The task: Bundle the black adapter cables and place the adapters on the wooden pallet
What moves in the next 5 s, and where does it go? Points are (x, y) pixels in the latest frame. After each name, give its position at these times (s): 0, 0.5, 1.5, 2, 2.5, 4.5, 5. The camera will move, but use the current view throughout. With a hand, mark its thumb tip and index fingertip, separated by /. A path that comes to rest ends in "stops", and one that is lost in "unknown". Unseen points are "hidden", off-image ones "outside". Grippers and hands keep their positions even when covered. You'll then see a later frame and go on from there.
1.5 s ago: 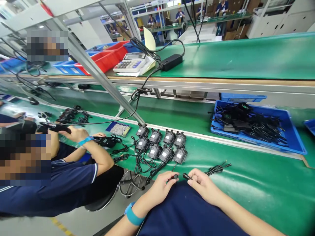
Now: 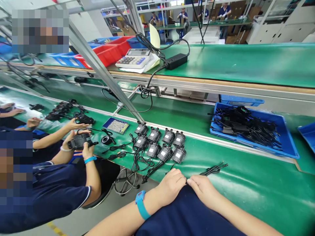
black adapter with cable and green circuit board: (206, 173) (205, 174) (205, 177) (205, 178) (206, 178) outside hidden
left hand: (185, 182)/(183, 187) (183, 182)/(180, 187) (184, 178)/(179, 183) (184, 176)/(179, 180) (184, 175)/(182, 176) outside unknown
right hand: (187, 181)/(190, 189) (183, 182)/(188, 189) (185, 181)/(190, 187) (183, 179)/(189, 187) (184, 175)/(188, 186) unknown

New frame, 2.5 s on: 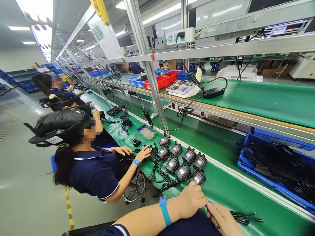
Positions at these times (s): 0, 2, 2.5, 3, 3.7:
black adapter with cable and green circuit board: (233, 217) outside hidden outside outside
black pump with white label: (198, 178) hidden outside hidden hidden
left hand: (206, 203)/(203, 203) outside unknown

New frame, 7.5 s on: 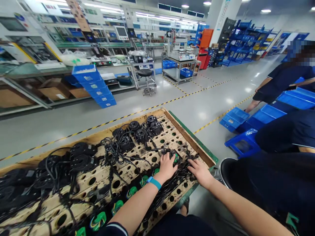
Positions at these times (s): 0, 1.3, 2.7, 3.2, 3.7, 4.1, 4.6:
left hand: (176, 165)/(175, 155) outside outside outside outside unknown

